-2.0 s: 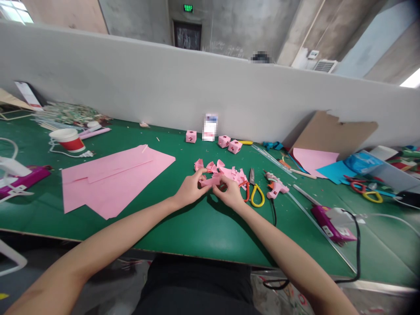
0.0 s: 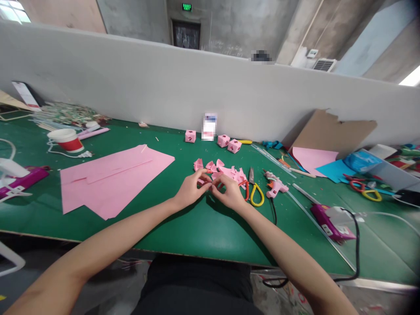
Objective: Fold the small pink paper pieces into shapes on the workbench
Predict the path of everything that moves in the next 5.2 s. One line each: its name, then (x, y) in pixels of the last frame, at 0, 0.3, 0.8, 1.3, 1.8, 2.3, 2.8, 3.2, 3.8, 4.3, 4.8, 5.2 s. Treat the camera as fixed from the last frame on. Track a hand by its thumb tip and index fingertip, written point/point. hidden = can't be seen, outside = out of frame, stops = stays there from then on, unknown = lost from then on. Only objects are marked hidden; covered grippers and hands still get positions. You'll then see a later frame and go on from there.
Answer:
left hand: (211, 184)/(211, 174) (210, 182)/(210, 173) (209, 180)/(208, 172) (206, 177)/(204, 168) (208, 180)/(207, 171) (208, 182)/(209, 171) (202, 177)/(201, 166) (212, 183)/(207, 170) (210, 180)/(205, 168) stops
right hand: (213, 187)/(214, 187) (213, 185)/(214, 185) (218, 180)/(218, 179) (218, 178)/(218, 177) (212, 183)/(211, 185) (213, 184)/(211, 185) (219, 175)/(218, 177) (216, 178)/(216, 175) (211, 183)/(212, 178) (215, 179)/(214, 180) (211, 186)/(212, 170) (208, 188)/(208, 183)

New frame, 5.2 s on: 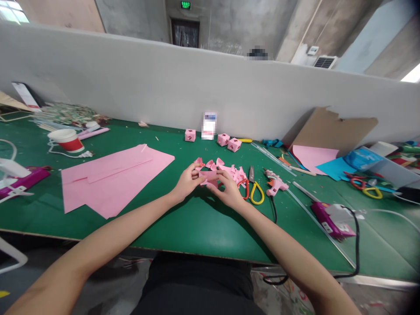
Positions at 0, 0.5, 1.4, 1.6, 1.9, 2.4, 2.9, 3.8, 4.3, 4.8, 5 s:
left hand: (208, 176)/(204, 168) (213, 184)/(208, 169) (210, 181)/(205, 168) (211, 181)/(206, 169) (211, 182)/(206, 169) (212, 184)/(208, 171) (213, 186)/(210, 173) stops
right hand: (208, 186)/(208, 181) (213, 179)/(213, 177) stops

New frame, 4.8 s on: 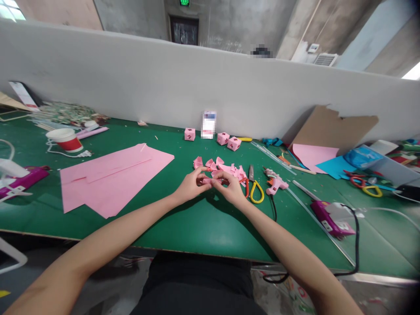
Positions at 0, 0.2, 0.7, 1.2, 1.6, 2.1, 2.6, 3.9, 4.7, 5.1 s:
small pink paper piece: (209, 181) (209, 181) (210, 179) (210, 177) (210, 177) (210, 177) (210, 177) (212, 176) (209, 174) (210, 173)
left hand: (213, 186)/(211, 172) (214, 186)/(212, 173) (212, 183)/(208, 170) (212, 181)/(207, 170) (212, 181)/(206, 170) (213, 181)/(206, 169) (211, 180)/(205, 170) (214, 179)/(207, 168) (211, 178)/(205, 166) (207, 168)/(203, 167)

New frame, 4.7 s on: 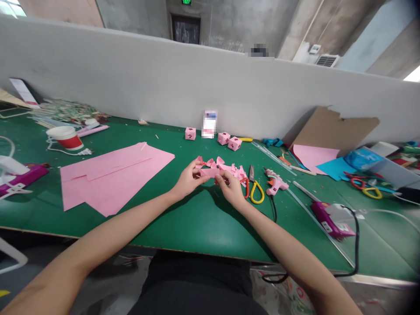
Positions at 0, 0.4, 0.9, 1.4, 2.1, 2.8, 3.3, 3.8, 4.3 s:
left hand: (211, 177)/(205, 166) (207, 168)/(204, 166) (210, 173)/(205, 167) stops

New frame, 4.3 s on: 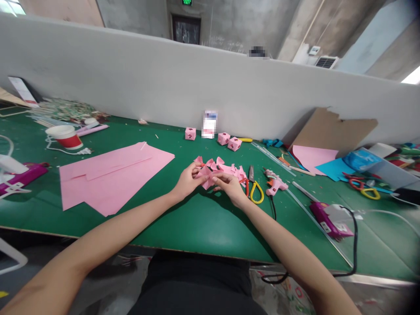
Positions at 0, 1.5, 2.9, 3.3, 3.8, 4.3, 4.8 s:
right hand: (212, 179)/(211, 178) (212, 179)/(217, 182) (211, 179)/(214, 185) (209, 182)/(213, 187) (211, 179)/(212, 174) (214, 180)/(210, 178) (213, 182)/(211, 178)

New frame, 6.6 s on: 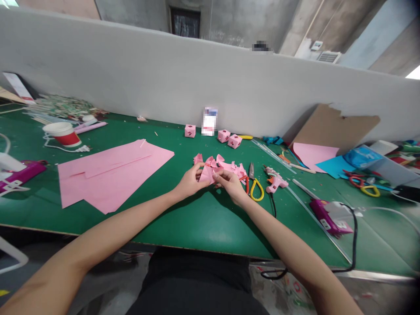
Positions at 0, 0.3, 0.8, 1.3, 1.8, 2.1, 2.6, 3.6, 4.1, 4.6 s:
right hand: (213, 175)/(214, 178) (211, 177)/(212, 179) (213, 176)/(214, 178) (213, 176)/(214, 179) (212, 176)/(213, 179) (211, 177)/(214, 180) (211, 177)/(214, 183) (221, 168)/(218, 177) (213, 179)/(211, 177) (213, 180)/(213, 179)

